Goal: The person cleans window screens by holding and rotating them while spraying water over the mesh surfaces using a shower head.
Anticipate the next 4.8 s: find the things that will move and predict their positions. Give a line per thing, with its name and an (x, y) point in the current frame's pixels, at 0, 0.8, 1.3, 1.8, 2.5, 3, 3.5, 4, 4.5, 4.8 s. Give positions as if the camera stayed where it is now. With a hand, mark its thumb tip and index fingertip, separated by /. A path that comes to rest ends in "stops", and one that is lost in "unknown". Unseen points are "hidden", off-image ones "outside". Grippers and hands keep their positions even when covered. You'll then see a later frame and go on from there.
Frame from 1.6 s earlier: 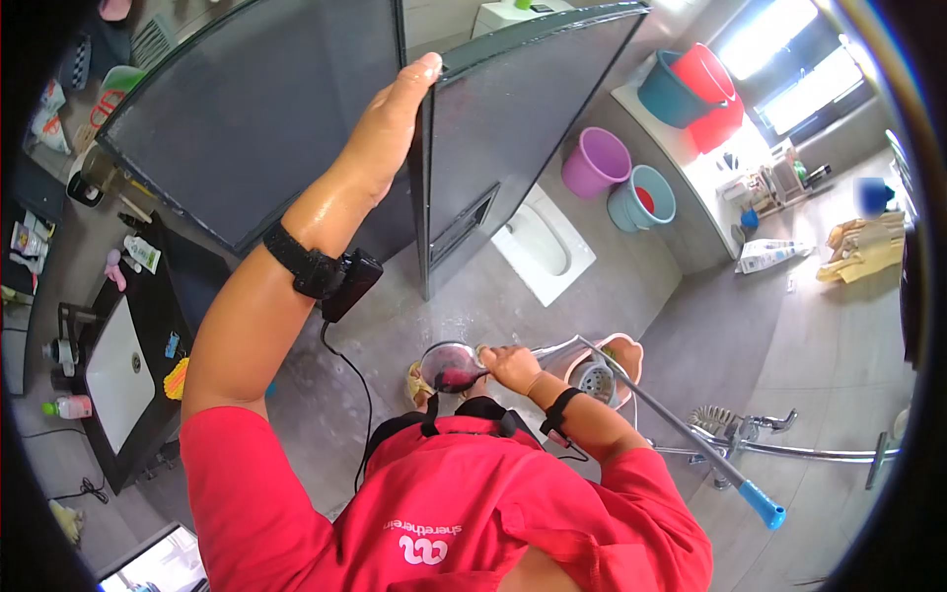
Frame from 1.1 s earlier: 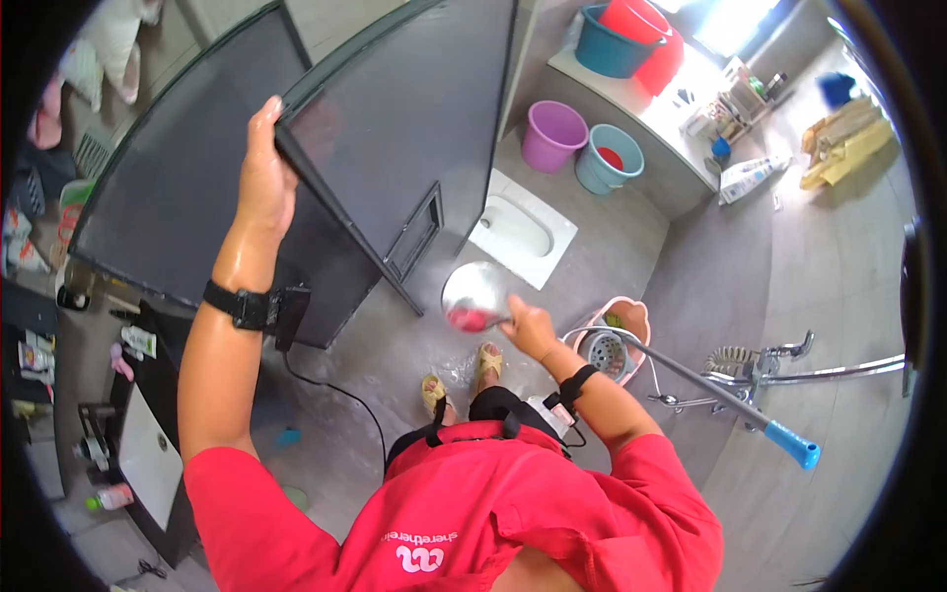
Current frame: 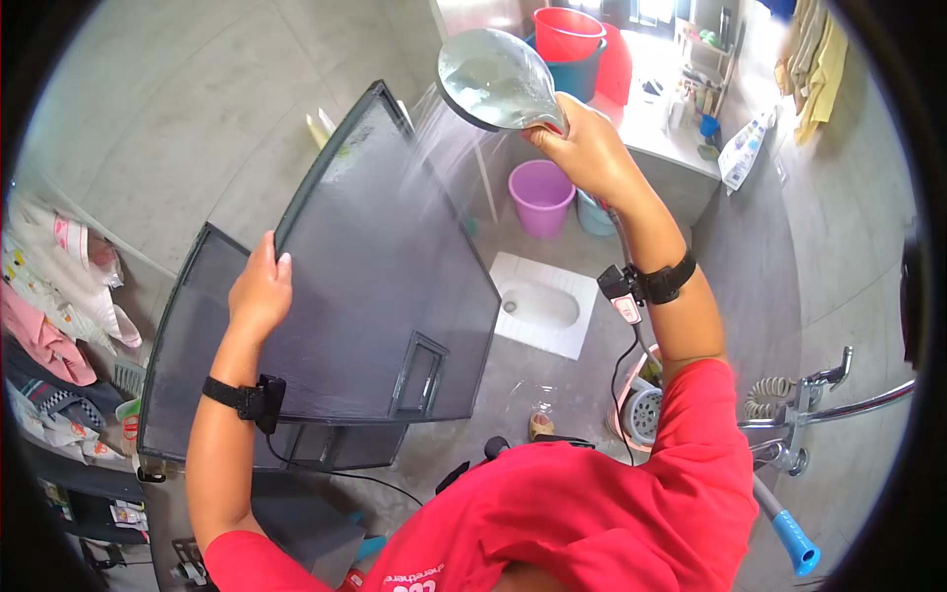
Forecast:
chrome shower head: (497, 83) (540, 183) (570, 217) (621, 226) (600, 193) (569, 188) (535, 201) (456, 210) (310, 222) (323, 299)
dark-framed mesh window screen: (377, 281) (384, 282) (398, 264) (417, 200) (405, 148) (394, 143) (373, 150) stops
dark-framed mesh window screen: (189, 348) (189, 348) (189, 348) (189, 348) (189, 348) (189, 348) (189, 348) (189, 348) (226, 366) (204, 388)
left hand: (284, 256)/(269, 234) (287, 251)/(264, 251) (310, 241)/(274, 251) (337, 141)/(308, 151) (363, 85)/(341, 86) (329, 100)/(327, 78) (320, 123)/(320, 100) (226, 307)/(204, 296) (160, 352)/(150, 349) (178, 362)/(165, 373)
right hand: (528, 130)/(537, 111) (551, 222)/(557, 212) (575, 246)/(585, 247) (621, 254)/(627, 248) (597, 216)/(606, 215) (565, 211)/(577, 211) (537, 223)/(545, 217) (471, 241)/(476, 225) (309, 279)/(335, 245) (329, 352)/(338, 316)

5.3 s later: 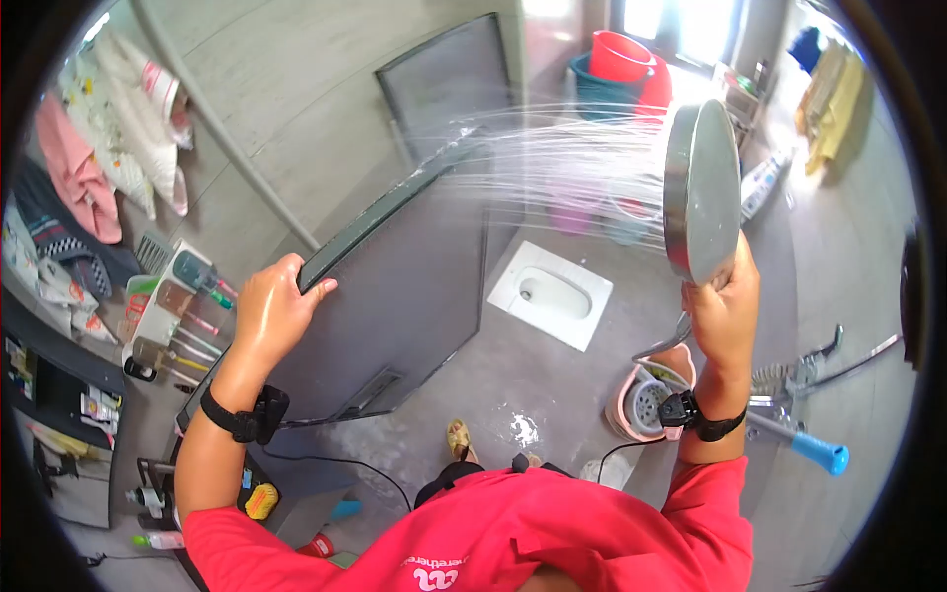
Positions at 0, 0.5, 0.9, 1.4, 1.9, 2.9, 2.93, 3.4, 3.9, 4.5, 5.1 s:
chrome shower head: (701, 192) (783, 252) (656, 283) (415, 284) (467, 343) (569, 348) (576, 350) (660, 341) (716, 341) (723, 328) (638, 371)
dark-framed mesh window screen: (385, 303) (504, 310) (504, 322) (476, 343) (498, 277) (491, 306) (493, 306) (511, 300) (517, 291) (507, 279) (509, 281)
left hand: (333, 286)/(294, 282) (516, 240)/(486, 211) (411, 281)/(376, 260) (337, 275)/(330, 247) (358, 282)/(360, 288) (368, 294)/(371, 304) stops
right hand: (674, 255)/(691, 219) (759, 322)/(771, 282) (653, 366)/(675, 332) (453, 360)/(480, 332) (485, 390)/(506, 375) (572, 388)/(590, 378) (580, 389)/(597, 380) (648, 384)/(662, 381) (696, 378)/(707, 383) (702, 360)/(710, 366) (631, 400)/(644, 398)

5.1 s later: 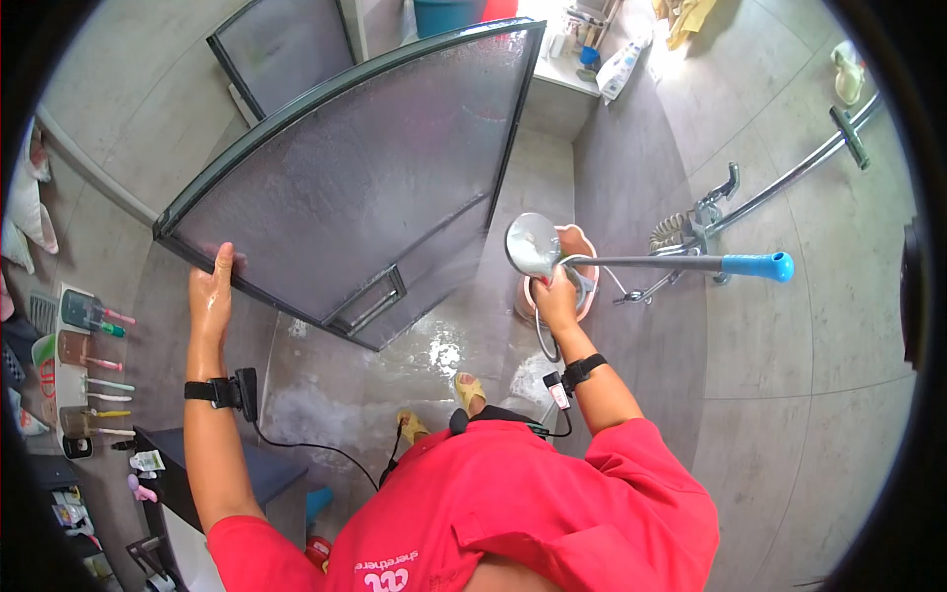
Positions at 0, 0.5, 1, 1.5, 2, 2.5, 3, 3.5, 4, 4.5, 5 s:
chrome shower head: (533, 246) (446, 253) (401, 304) (383, 320) (298, 226) (338, 274) (376, 245) (337, 242) (485, 112) (423, 47) outside
dark-framed mesh window screen: (370, 185) (354, 203) (340, 216) (349, 221) (311, 272) (347, 213) (336, 213) (334, 209) (324, 214) (350, 204) (368, 202)
left hand: (229, 241)/(234, 257) (229, 246)/(238, 256) (240, 257)/(245, 253) (275, 280)/(277, 277) (237, 251)/(234, 242) (254, 260)/(254, 261) (249, 254)/(254, 255) (241, 246)/(244, 249) (209, 199)/(198, 180) (276, 143)/(300, 97) (297, 140)/(311, 116)
right hand: (536, 276)/(549, 271) (457, 288)/(474, 277) (419, 334)/(432, 319) (398, 353)/(409, 339) (343, 300)/(364, 266) (371, 317)/(388, 296) (406, 283)/(423, 267) (375, 293)/(389, 265) (487, 171)/(505, 154) (457, 105)/(475, 81) (619, 42)/(637, 40)

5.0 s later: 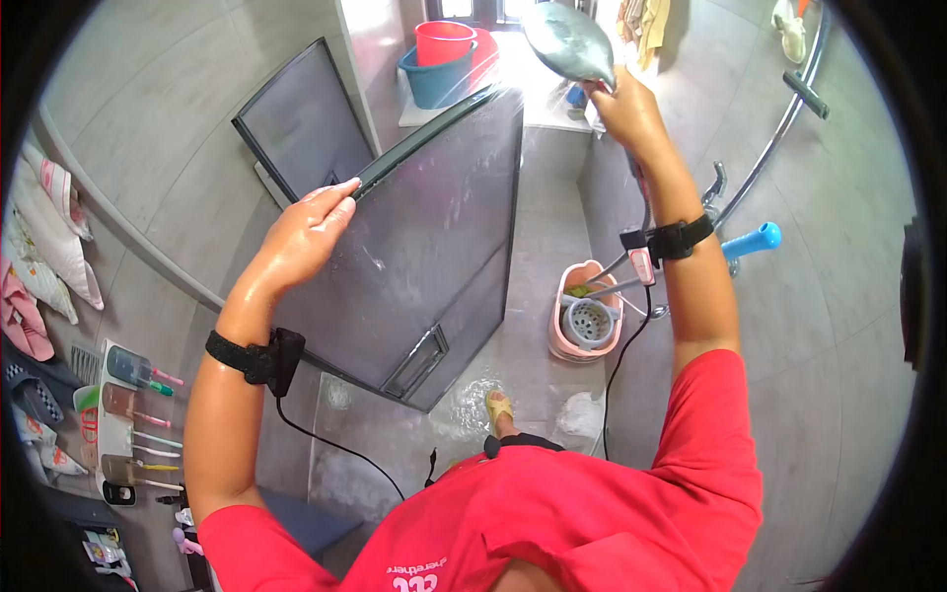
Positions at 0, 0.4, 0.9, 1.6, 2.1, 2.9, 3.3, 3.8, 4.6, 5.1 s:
chrome shower head: (568, 43) (362, 148) (312, 218) (396, 260) (522, 175) (578, 181) (515, 271) (514, 314) (480, 376) (526, 346)
dark-framed mesh window screen: (414, 252) (393, 276) (376, 291) (390, 260) (386, 264) (419, 249) (407, 249) (402, 255) (376, 266) (377, 268)
left hand: (351, 204)/(357, 185) (272, 178)/(302, 196) (268, 236)/(277, 229) (291, 245)/(271, 261) (286, 245)/(262, 262) (290, 254)/(262, 258) (288, 254)/(260, 255) (284, 248)/(255, 249) (283, 247)/(248, 234) (279, 244)/(245, 230)
right hand: (588, 85)/(603, 78) (418, 192)/(434, 165) (370, 259)/(380, 230) (429, 297)/(446, 275) (528, 219)/(540, 209) (580, 223)/(593, 218) (530, 302)/(544, 293) (521, 342)/(532, 339) (494, 396)/(504, 389) (528, 371)/(539, 372)

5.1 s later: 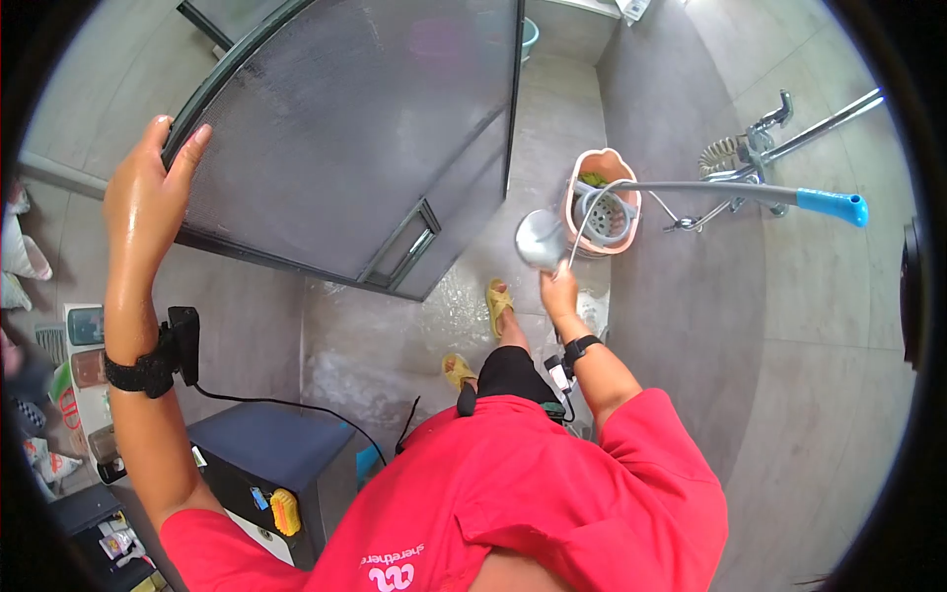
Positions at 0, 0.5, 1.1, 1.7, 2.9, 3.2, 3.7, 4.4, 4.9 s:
chrome shower head: (542, 240) (614, 191) (628, 192) (639, 184) (631, 200) (594, 187) (544, 178) (204, 203) (139, 30)
dark-framed mesh window screen: (355, 141) (380, 123) (398, 115) (422, 100) (414, 111) (395, 131) (294, 215) (136, 291) (227, 287)
left hand: (205, 128)/(166, 123) (201, 134)/(166, 128) (237, 103)/(199, 90) (244, 71)/(215, 50) (324, 67)/(254, 41) (287, 99)/(244, 47) (167, 189)/(181, 135) (249, 345)/(247, 263) (204, 337)/(163, 314)
right hand: (541, 270)/(554, 272) (596, 217)/(606, 219) (615, 218)/(623, 222) (631, 210)/(640, 211) (628, 238)/(633, 222) (597, 225)/(598, 199) (557, 224)/(552, 178) (360, 207)/(311, 124) (200, 45)/(219, 20)

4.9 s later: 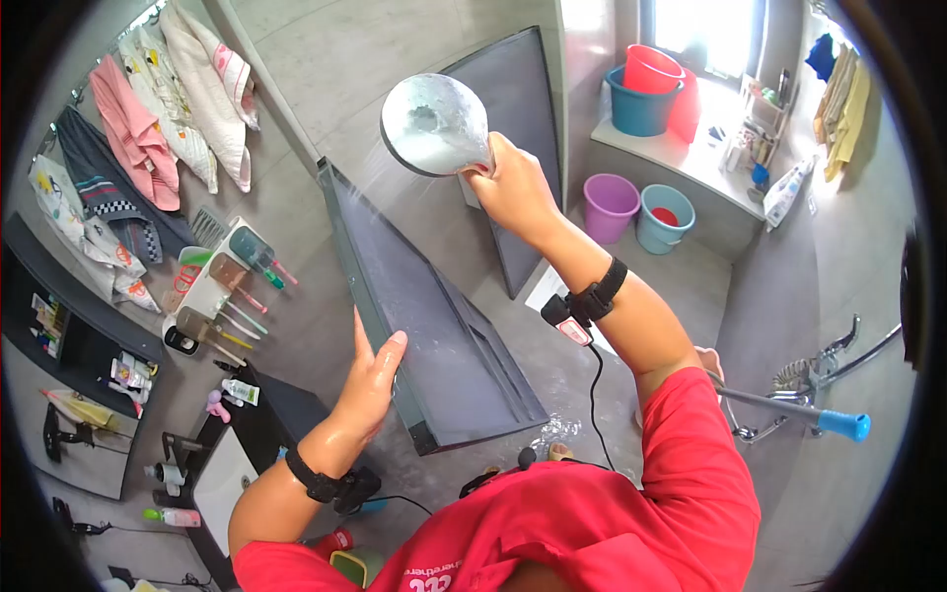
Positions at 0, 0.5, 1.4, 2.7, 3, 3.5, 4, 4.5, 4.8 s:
chrome shower head: (435, 126) (479, 248) (526, 310) (524, 217) (541, 260) (545, 206) (511, 321) (581, 311) (595, 307)
dark-framed mesh window screen: (422, 318) (436, 340) (441, 335) (453, 333) (454, 335) (456, 332) (391, 309) (444, 339) (442, 344)
left hand: (400, 334)/(361, 302) (354, 345)/(361, 328) (359, 336)/(373, 355) (369, 342)/(367, 344) (369, 342)/(363, 340) (367, 339)/(365, 343) (344, 335)/(368, 353) (367, 398)/(326, 370) (361, 401)/(319, 372)
right hand: (471, 171)/(486, 159) (521, 283)/(522, 262) (560, 332)/(553, 312) (542, 248)/(552, 243) (564, 284)/(566, 275) (561, 244)/(563, 233) (563, 337)/(564, 309) (599, 336)/(601, 325) (607, 331)/(609, 324)

